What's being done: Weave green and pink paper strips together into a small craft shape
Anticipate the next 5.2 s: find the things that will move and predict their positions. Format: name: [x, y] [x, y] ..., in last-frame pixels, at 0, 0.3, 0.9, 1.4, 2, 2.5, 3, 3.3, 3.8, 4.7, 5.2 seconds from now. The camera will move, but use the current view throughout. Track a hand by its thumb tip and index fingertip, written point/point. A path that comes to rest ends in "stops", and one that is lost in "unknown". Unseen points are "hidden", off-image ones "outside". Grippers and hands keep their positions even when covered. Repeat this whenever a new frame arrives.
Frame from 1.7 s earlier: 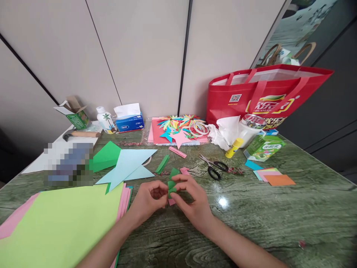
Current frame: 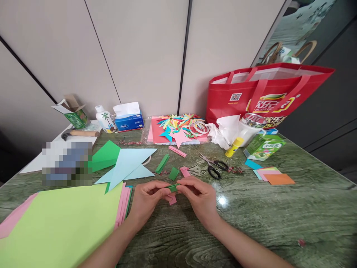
green paper strip: [173, 188] [173, 188] [174, 188] [170, 192] [171, 185] [172, 184] [170, 185] [172, 185] [170, 185] [164, 187] [168, 188]
left hand: [172, 189]/[170, 188] [172, 188]/[171, 190] [172, 189]/[170, 187] [172, 190]/[167, 199] [167, 184]/[165, 188] [167, 184]/[166, 185] [166, 184]/[166, 186] [168, 186]/[167, 187] [166, 186]/[165, 187] [163, 182]/[161, 187] [168, 187]/[166, 193]
right hand: [179, 186]/[177, 185] [179, 186]/[177, 186] [180, 185]/[179, 189] [172, 193]/[174, 196] [176, 186]/[173, 183] [172, 190]/[171, 179] [169, 190]/[168, 181] [170, 191]/[169, 182] [169, 191]/[168, 181] [165, 193]/[163, 180] [171, 188]/[169, 190]

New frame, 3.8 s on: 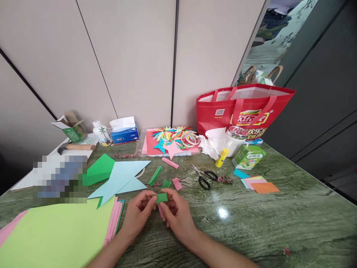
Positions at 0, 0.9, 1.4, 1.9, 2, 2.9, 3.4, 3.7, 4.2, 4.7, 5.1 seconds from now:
green paper strip: [162, 198] [156, 200] [160, 201] [161, 203] [162, 204] [164, 200] [152, 201] [151, 202] [158, 212] [158, 202] [161, 204]
left hand: [158, 198]/[157, 200] [154, 195]/[153, 200] [159, 200]/[158, 206] [159, 201]/[157, 207] [159, 201]/[157, 205] [162, 198]/[160, 197] [160, 202]/[162, 191] [159, 201]/[161, 189] [162, 198]/[166, 193] [161, 197]/[161, 196] [165, 208]/[163, 199]
right hand: [161, 204]/[160, 194] [156, 206]/[155, 193] [162, 201]/[161, 203] [159, 207]/[160, 209] [158, 207]/[158, 206] [165, 205]/[163, 198] [163, 206]/[156, 198] [160, 209]/[154, 199] [163, 216]/[161, 213] [170, 208]/[164, 210] [171, 205]/[162, 208]

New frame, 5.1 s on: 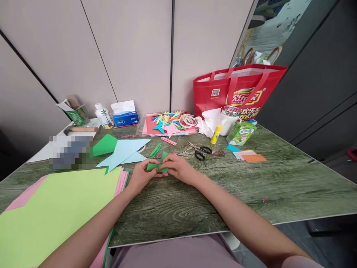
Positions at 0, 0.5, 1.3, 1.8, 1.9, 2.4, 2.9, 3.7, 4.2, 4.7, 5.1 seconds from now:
green paper strip: [158, 167] [160, 168] [165, 167] [164, 169] [165, 170] [164, 172] [164, 170] [160, 168] stops
left hand: [161, 169]/[160, 164] [164, 171]/[161, 165] [171, 172]/[166, 167] [170, 175]/[164, 169] [170, 176]/[164, 171] [170, 177]/[163, 172] [172, 175]/[165, 172] [161, 171]/[163, 171] [167, 170]/[164, 167] [169, 172]/[167, 161] [168, 172]/[165, 158]
right hand: [167, 169]/[159, 170] [162, 168]/[165, 166] [165, 169]/[169, 164] [166, 173]/[170, 166] [166, 173]/[170, 166] [165, 176]/[169, 168] [165, 173]/[170, 167] [163, 168]/[168, 165] stops

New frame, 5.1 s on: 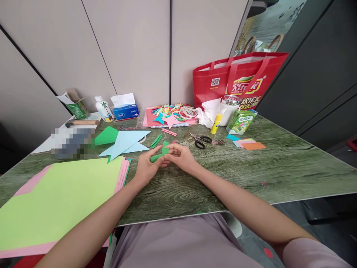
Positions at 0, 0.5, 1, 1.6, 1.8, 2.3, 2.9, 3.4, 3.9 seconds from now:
left hand: [168, 158]/[164, 146] [166, 161]/[163, 145] [165, 158]/[163, 155] [169, 158]/[168, 155] [169, 160]/[165, 157] [168, 158]/[166, 159] [168, 158]/[167, 158] [168, 160]/[166, 161] [169, 161]/[166, 163]

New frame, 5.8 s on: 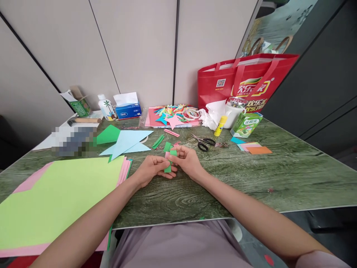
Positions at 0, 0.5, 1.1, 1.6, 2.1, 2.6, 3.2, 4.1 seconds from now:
green paper strip: [170, 162] [170, 161] [172, 163] [169, 162] [155, 150] [156, 153] stops
left hand: [173, 164]/[175, 168] [173, 163]/[174, 168] [176, 165]/[174, 169] [175, 164]/[172, 168] [161, 151]/[161, 154] [162, 153]/[159, 155] [162, 151]/[162, 154] [162, 151]/[159, 150]
right hand: [168, 158]/[170, 153] [166, 158]/[169, 154] [167, 161]/[169, 157] [168, 159]/[170, 156] [176, 146]/[176, 145] [176, 157]/[169, 154] stops

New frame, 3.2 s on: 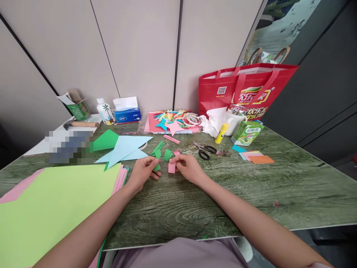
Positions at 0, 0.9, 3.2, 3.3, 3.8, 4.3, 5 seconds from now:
green paper strip: [157, 162] [158, 162] [181, 191] stops
pink paper strip: [172, 167] [170, 167] [171, 172] [171, 171] [171, 160] [163, 161] [161, 163]
right hand: [178, 165]/[170, 164] [175, 165]/[169, 164] [165, 174]/[165, 172] [170, 168]/[166, 168] [172, 161]/[173, 153] [171, 169]/[167, 167] [177, 158]/[172, 156]

